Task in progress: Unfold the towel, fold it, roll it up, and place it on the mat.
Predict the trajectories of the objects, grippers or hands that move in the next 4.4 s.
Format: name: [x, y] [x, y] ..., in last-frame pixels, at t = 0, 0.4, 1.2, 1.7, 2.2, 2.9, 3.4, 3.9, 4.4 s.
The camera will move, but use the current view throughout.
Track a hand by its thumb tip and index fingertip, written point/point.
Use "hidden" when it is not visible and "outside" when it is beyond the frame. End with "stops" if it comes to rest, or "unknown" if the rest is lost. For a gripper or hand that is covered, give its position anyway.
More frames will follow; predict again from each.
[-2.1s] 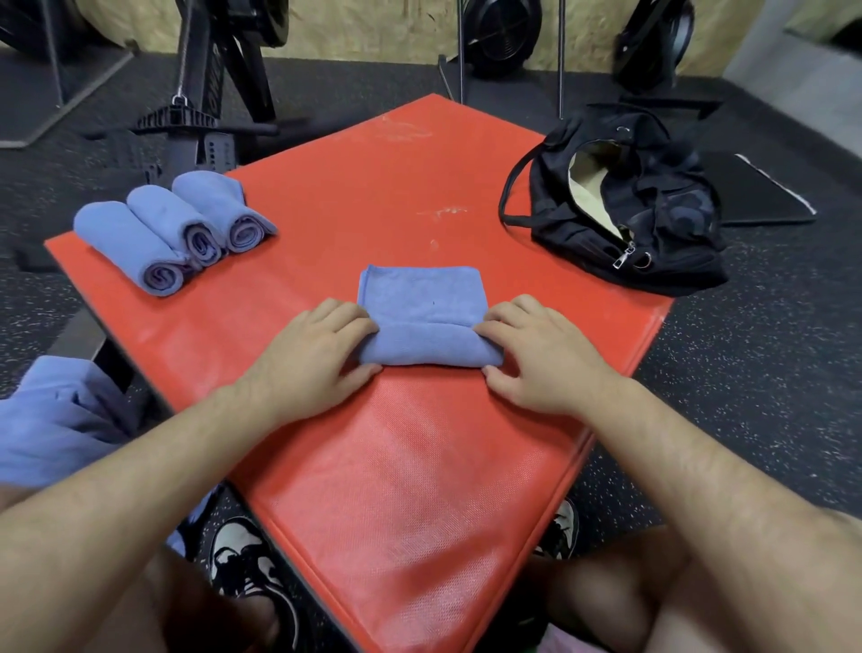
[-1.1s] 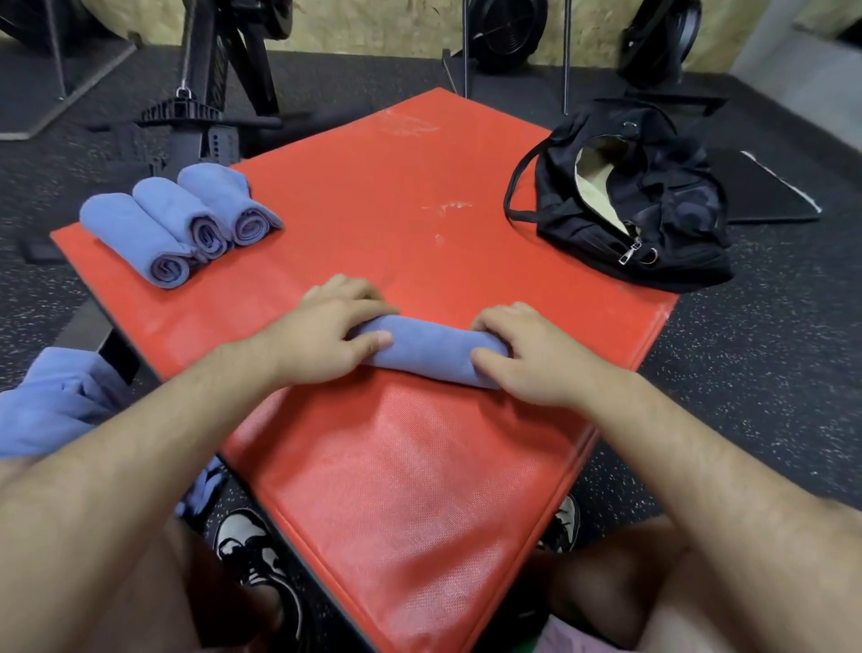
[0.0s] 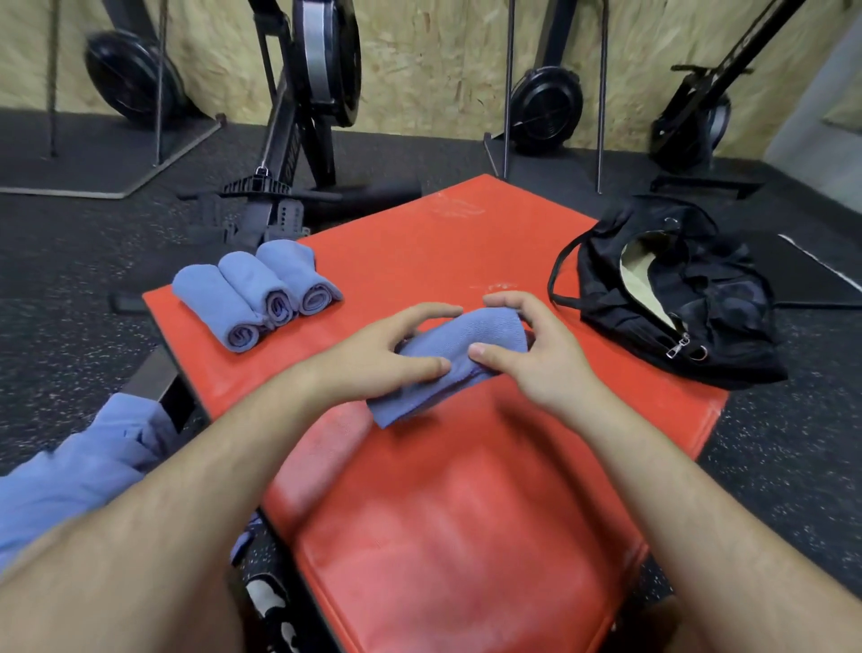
blue towel: [447, 361] [445, 320] [360, 250] [327, 263] [320, 256] [329, 262] stops
blue towel: hidden hidden hidden hidden hidden [4, 521] [46, 512] outside [4, 397]
left hand: [446, 366]/[461, 311] [452, 341]/[441, 282] [319, 286]/[316, 256] [298, 301]/[290, 288] [282, 284]/[278, 266] outside [27, 511]/[31, 501] outside outside
right hand: [473, 353]/[484, 305] [448, 324]/[456, 316] [350, 260]/[363, 223] [320, 268]/[321, 245] [312, 253]/[327, 241] [5, 487]/[11, 466] [91, 505]/[102, 482] [4, 460]/outside outside

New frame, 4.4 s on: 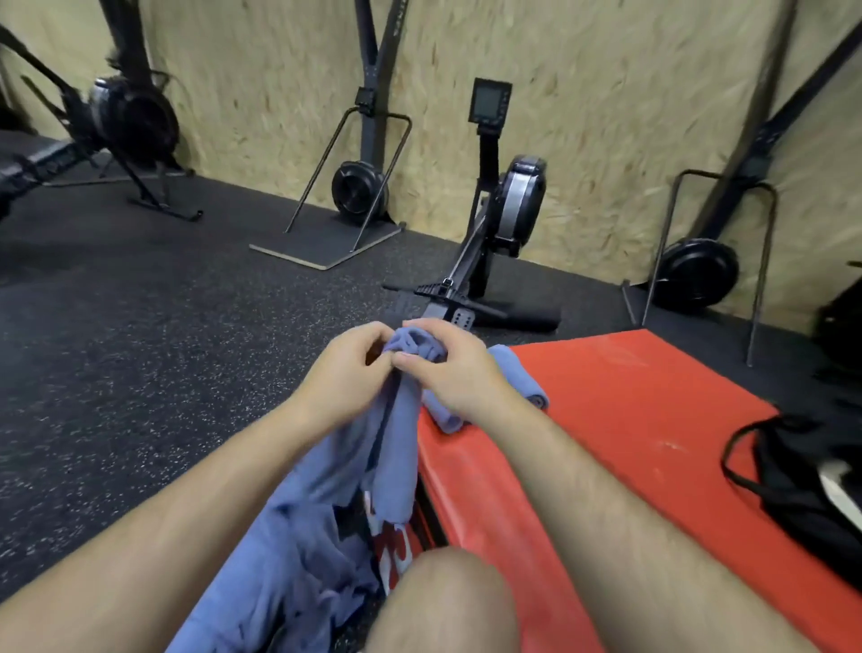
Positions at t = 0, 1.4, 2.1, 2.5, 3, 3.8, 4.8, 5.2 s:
blue towel: [384, 431] [787, 619] [701, 604] [726, 622] [738, 622] [765, 575] [790, 455] [825, 472]
left hand: [391, 354]/[394, 358] [825, 597]/[774, 548] [673, 577]/[661, 590] [717, 574]/[699, 594] [729, 584]/[722, 593] [779, 554]/[769, 576] [719, 277]/[726, 282] [759, 165]/[737, 172]
right hand: [401, 356]/[402, 338] [823, 575]/[825, 576] outside outside outside [854, 556]/[827, 554] outside outside

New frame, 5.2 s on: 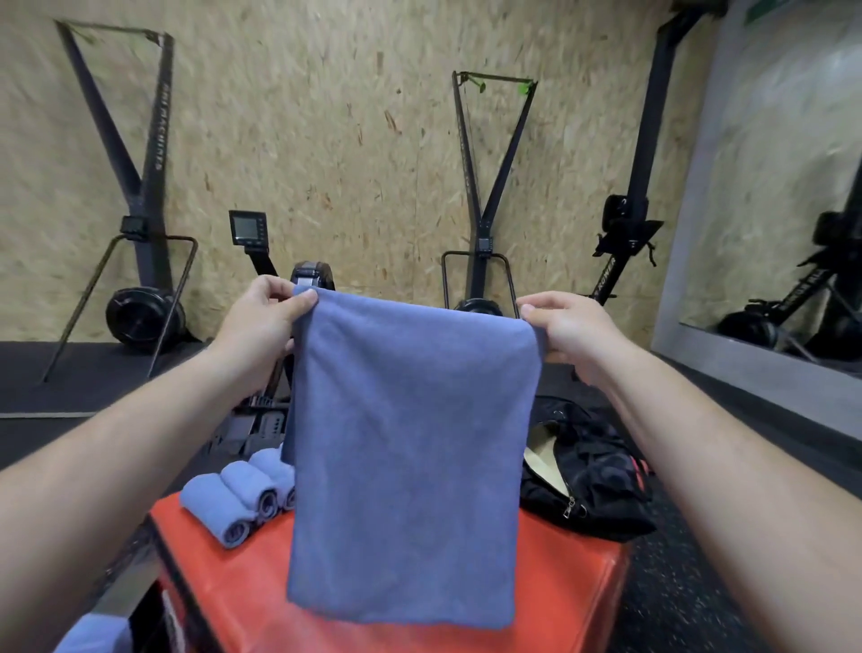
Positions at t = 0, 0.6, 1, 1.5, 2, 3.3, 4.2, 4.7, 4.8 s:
blue towel: [408, 455] [408, 460] [418, 504] [410, 404] [414, 540] outside outside [414, 635] [414, 632]
left hand: [314, 289]/[300, 296] [295, 313]/[299, 313] [323, 374]/[326, 355] [321, 342]/[325, 347] [325, 568]/[324, 576] [386, 578]/[382, 561] [379, 546]/[363, 541] [342, 519]/[331, 523] [344, 514]/[332, 520]
right hand: [524, 308]/[517, 307] [535, 343]/[527, 324] [518, 383]/[509, 362] [502, 363]/[492, 360] [510, 574]/[507, 573] [453, 583]/[448, 567] [442, 538]/[449, 534] [470, 510]/[471, 510] [468, 507]/[470, 508]

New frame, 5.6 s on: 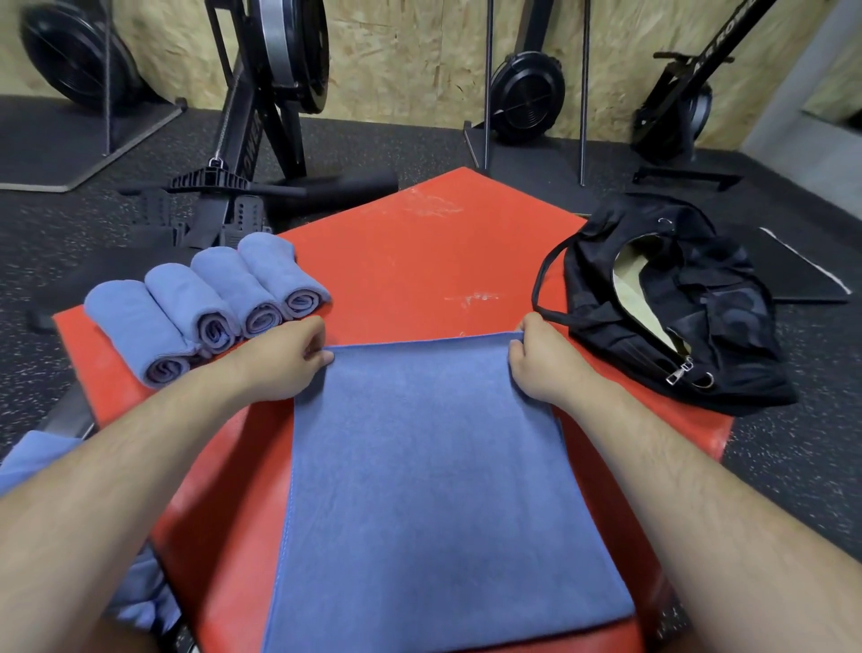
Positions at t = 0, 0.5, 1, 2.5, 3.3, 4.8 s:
blue towel: [434, 487] [434, 482] [454, 480] [470, 317] [443, 540] [434, 445]
left hand: [330, 352]/[312, 353] [329, 332]/[285, 336] [222, 200]/[174, 214] [228, 230]/[227, 244] [269, 483]/[265, 492] [418, 385]/[428, 380]
right hand: [517, 339]/[522, 342] [568, 343]/[565, 343] [765, 273]/[757, 260] [720, 303]/[703, 296] [650, 516]/[648, 519] [479, 416]/[476, 413]

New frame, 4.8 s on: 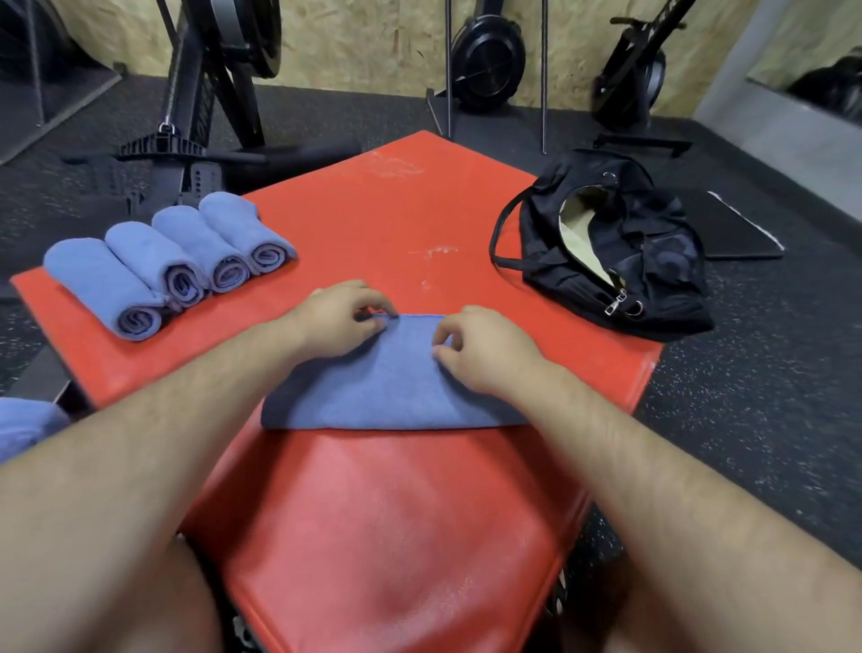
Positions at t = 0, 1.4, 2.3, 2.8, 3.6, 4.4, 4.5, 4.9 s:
blue towel: [400, 377] [401, 414] [400, 395] [401, 389] [406, 400] [409, 413] [405, 413] [410, 439]
left hand: [383, 324]/[393, 322] [348, 543]/[336, 508] [344, 496]/[340, 462] [331, 424]/[337, 426] [342, 418]/[346, 416] [358, 405]/[359, 398] [366, 411]/[361, 404] [378, 448]/[367, 428]
right hand: [439, 347]/[437, 346] [463, 527]/[452, 491] [473, 484]/[459, 457] [469, 430]/[459, 426] [475, 421]/[465, 413] [477, 421]/[452, 396] [475, 421]/[452, 411] [456, 450]/[454, 429]

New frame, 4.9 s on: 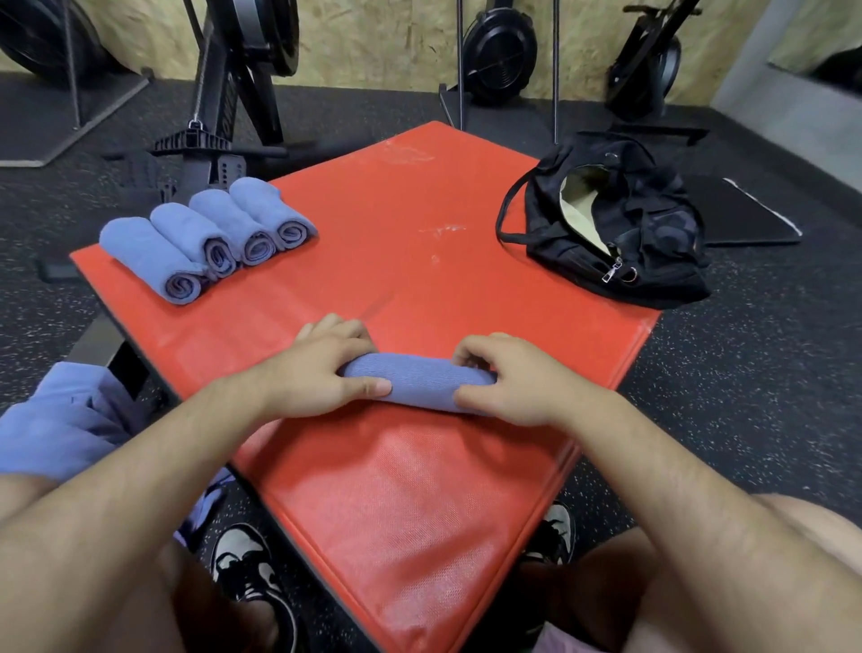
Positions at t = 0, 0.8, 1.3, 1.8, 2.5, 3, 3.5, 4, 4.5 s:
blue towel: [419, 381] [443, 349] [443, 305] [408, 227] [311, 175] [277, 180] [278, 167] [284, 175] [302, 180]
left hand: [390, 384]/[381, 374] [428, 374]/[443, 320] [412, 338]/[434, 285] [421, 277]/[407, 207] [281, 215]/[284, 201] [284, 220]/[277, 209] [257, 207]/[249, 190] [277, 210]/[275, 206] [283, 220]/[273, 212]
right hand: [459, 392]/[458, 374] [455, 370]/[443, 328] [465, 335]/[464, 298] [386, 248]/[416, 232] [314, 191]/[330, 180] [287, 197]/[292, 202] [283, 187]/[297, 174] [304, 202]/[310, 188] [302, 203]/[325, 184]

